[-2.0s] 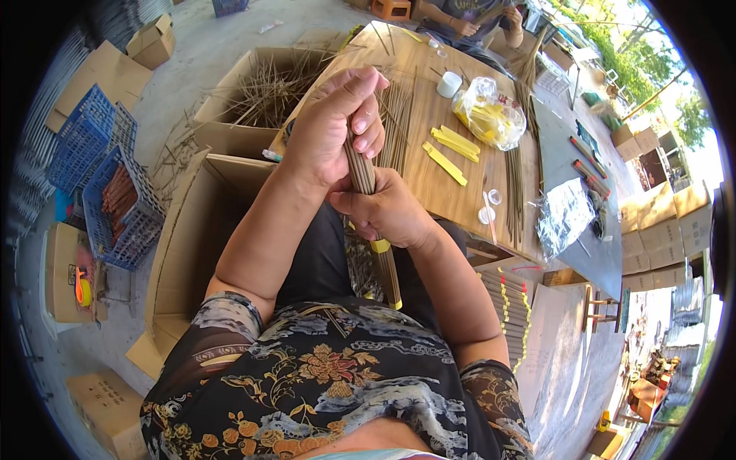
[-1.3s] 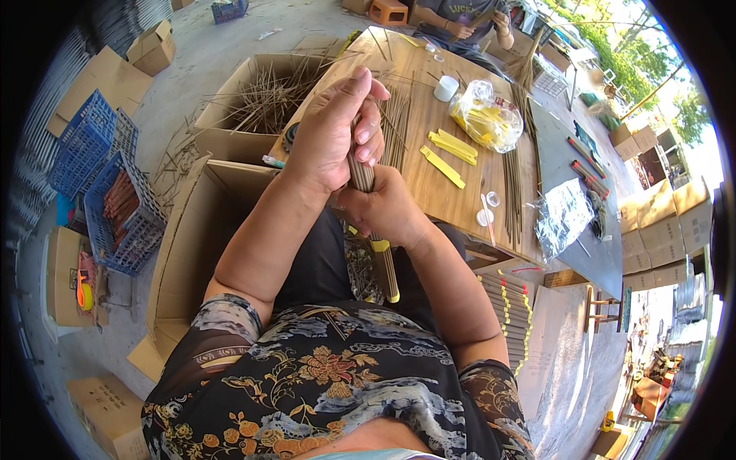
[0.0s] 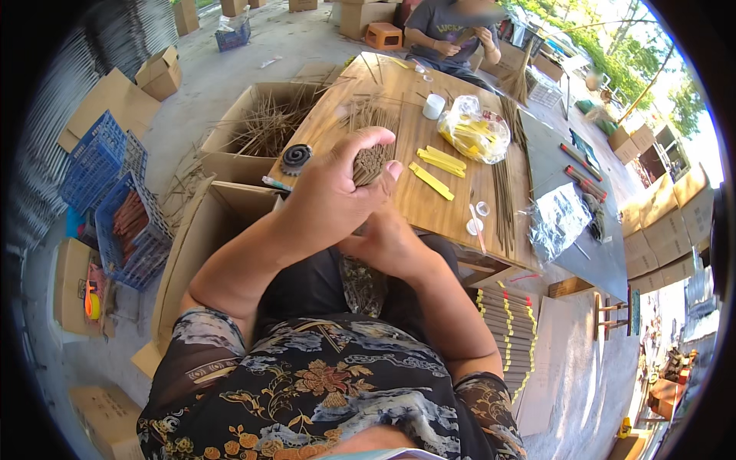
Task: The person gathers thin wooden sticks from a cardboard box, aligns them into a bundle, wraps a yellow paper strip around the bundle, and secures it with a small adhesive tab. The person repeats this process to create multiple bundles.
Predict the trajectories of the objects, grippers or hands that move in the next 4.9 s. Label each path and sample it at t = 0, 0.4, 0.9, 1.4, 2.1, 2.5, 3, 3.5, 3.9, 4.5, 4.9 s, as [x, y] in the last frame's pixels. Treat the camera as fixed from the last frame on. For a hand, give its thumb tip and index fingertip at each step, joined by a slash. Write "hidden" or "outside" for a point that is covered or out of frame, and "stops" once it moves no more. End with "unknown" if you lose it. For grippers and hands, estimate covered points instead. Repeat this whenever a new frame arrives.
bundle of thin sticks with yellow bands: [368, 170] [345, 234] [324, 298] [334, 308] [342, 301] [326, 290] [299, 263] [299, 261] [297, 262] [293, 286] [294, 293]
yellow paper strip: [431, 181] [431, 181] [431, 181] [431, 181] [431, 181] [431, 181] [431, 181] [422, 177] [432, 168] [366, 241] [358, 228]
left hand: [395, 173]/[387, 137] [392, 238]/[382, 170] [399, 263]/[399, 210] [396, 282]/[403, 273] [394, 259]/[395, 285] [384, 247]/[381, 275] [352, 208]/[352, 229] [353, 211]/[353, 231] [352, 208]/[353, 228] [354, 220]/[362, 237] [355, 225]/[366, 238]
right hand: [343, 222]/[343, 186] [380, 225]/[391, 206] [392, 239]/[399, 237] [394, 258]/[403, 259] [392, 261]/[398, 262] [381, 245]/[383, 246] [427, 188]/[433, 183] [430, 184]/[434, 185] [436, 174]/[439, 172] [362, 232]/[362, 237] [361, 234]/[365, 245]

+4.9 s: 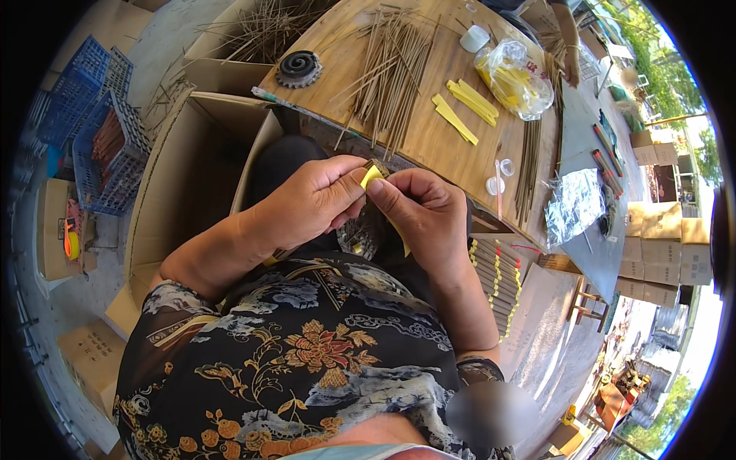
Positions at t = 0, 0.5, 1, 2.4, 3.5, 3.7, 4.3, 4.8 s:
bundle of thin sticks with yellow bands: [278, 254] [346, 214] [350, 214] [366, 229] [346, 259] stops
yellow paper strip: [375, 182] [402, 225] [405, 229] [377, 176] [390, 215] [395, 235] [396, 224] [396, 231]
left hand: [370, 174]/[379, 186] [368, 171]/[378, 198] [373, 170]/[376, 202] [391, 198]/[392, 148] [395, 228]/[408, 170] [390, 229]/[407, 169] [393, 230]/[409, 173] [393, 226]/[418, 180]
right hand: [376, 186]/[377, 197] [379, 188]/[386, 200] [381, 191]/[390, 203] [399, 214]/[386, 198] [407, 240]/[398, 223] [408, 238]/[400, 224] [407, 234]/[398, 219] [408, 236]/[401, 226]

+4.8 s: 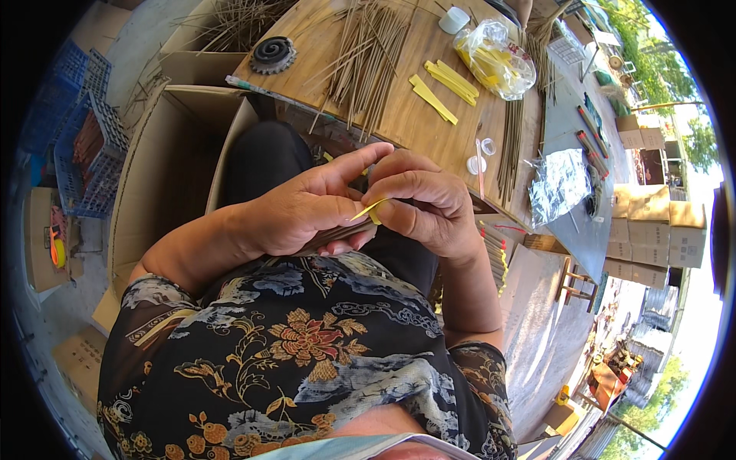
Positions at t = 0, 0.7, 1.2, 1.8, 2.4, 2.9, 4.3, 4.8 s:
bundle of thin sticks with yellow bands: [322, 239] [322, 240] [359, 170] [338, 239] [412, 232] [428, 205] [362, 130] [351, 128]
yellow paper strip: [370, 210] [378, 223] [386, 168] [405, 190] [447, 202] [466, 171] [396, 52] [382, 45]
small flat glue spatula: [480, 168] [480, 168] [480, 168] [480, 168] [480, 168] [480, 168] [407, 87] [391, 74]
left hand: [366, 205]/[392, 158] [376, 189]/[395, 196] [379, 153]/[378, 109] [401, 181]/[413, 176] [454, 189]/[465, 181] [474, 158]/[468, 183] [377, 40]/[408, 54] [362, 34]/[397, 47]
right hand: [382, 215]/[374, 205] [390, 239]/[380, 222] [371, 216]/[399, 163] [408, 205]/[424, 197] [440, 225]/[483, 172] [453, 186]/[478, 144] [412, 124]/[416, 99] [404, 113]/[407, 88]

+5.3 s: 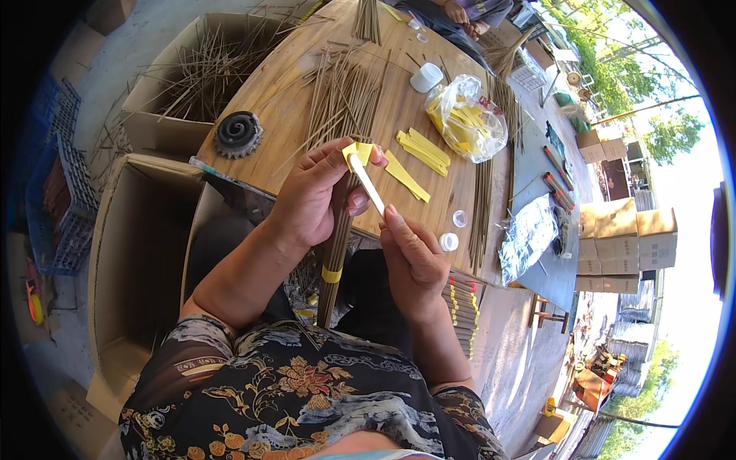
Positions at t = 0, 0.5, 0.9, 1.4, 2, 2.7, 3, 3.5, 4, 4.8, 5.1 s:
bundle of thin sticks with yellow bands: [335, 258] [334, 261] [336, 263] [337, 261] [336, 262] [353, 261] [357, 258] [355, 262] [350, 268] [337, 266] [336, 258]
yellow paper strip: [358, 155] [365, 162] [363, 168] [359, 159] [359, 156] [368, 162] [378, 176] [401, 206] [391, 207] [376, 185] [370, 179]
small flat glue spatula: [368, 186] [380, 193] [385, 187] [386, 180] [393, 183] [463, 231] [447, 227] [452, 238] stops
left hand: [345, 144]/[377, 156] [343, 149]/[379, 166] [348, 147]/[386, 170] [342, 140]/[385, 164] [341, 140]/[381, 162] [349, 148]/[382, 168] [365, 159]/[389, 177] [394, 196]/[408, 193] [376, 192]/[406, 199] [362, 167]/[400, 185] [350, 158]/[390, 172]
right hand: [386, 234]/[389, 211] [402, 234]/[396, 217] [405, 229]/[401, 214] [402, 229]/[410, 205] [413, 228]/[422, 209] [465, 253]/[468, 247] [453, 249]/[455, 246] [389, 227]/[408, 175] [395, 215]/[387, 181] [391, 196]/[378, 165] [396, 189]/[388, 143]

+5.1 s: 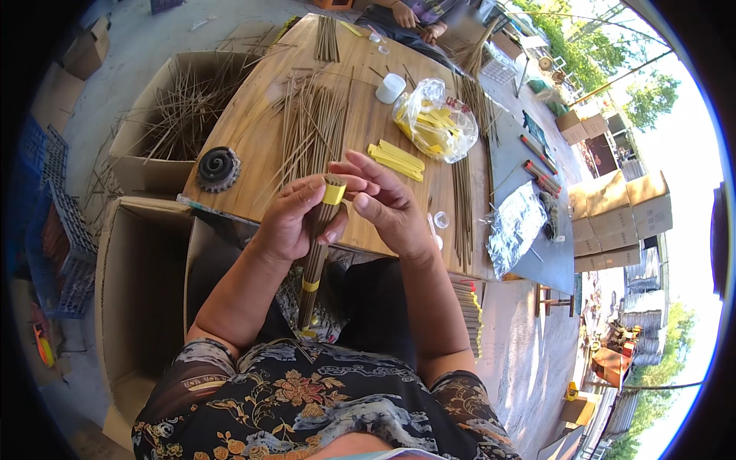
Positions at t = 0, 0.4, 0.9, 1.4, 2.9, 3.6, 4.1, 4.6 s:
bundle of thin sticks with yellow bands: [313, 271] [310, 238] [302, 237] [352, 224] [466, 369] [426, 391] [427, 398] hidden
yellow paper strip: [333, 194] [283, 141] [241, 137] [341, 65] [504, 362] [451, 396] hidden hidden
left hand: [312, 178]/[353, 185] [265, 141]/[293, 133] [241, 132]/[267, 137] [346, 205]/[374, 212] [404, 243]/[399, 230] [399, 236]/[391, 224] [391, 246]/[386, 240] [275, 185]/[277, 184]
right hand: [360, 200]/[350, 158] [315, 273]/[306, 257] [313, 278]/[316, 268] [359, 255]/[334, 260] [447, 366]/[445, 365] [412, 377]/[411, 383] [416, 383]/[419, 386] [458, 320]/[460, 313]

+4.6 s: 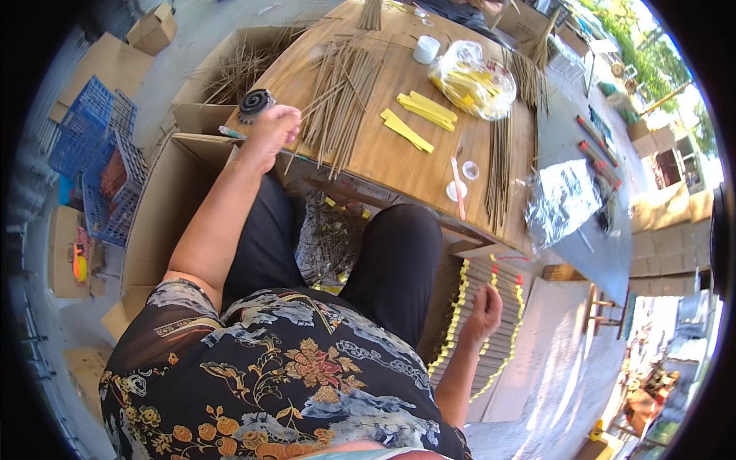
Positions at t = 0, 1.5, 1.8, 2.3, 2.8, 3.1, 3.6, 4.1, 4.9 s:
pile of loose thin sticks: [342, 103] [338, 98] [335, 96] [327, 100] stops
left hand: [298, 113]/[302, 115] [324, 113]/[322, 118] [331, 116]/[327, 121] [297, 85]/[300, 93] [266, 70]/[272, 75] [264, 67]/[270, 71] [143, 138]/[152, 139] [211, 249]/[211, 248] [226, 238]/[224, 236]
right hand: [483, 293]/[487, 286] [365, 130]/[380, 141] [350, 113]/[351, 123] [335, 103]/[339, 105] [274, 181]/[275, 164] [279, 164]/[282, 158] [264, 181]/[269, 185] [219, 209]/[207, 199] [224, 218]/[207, 209]

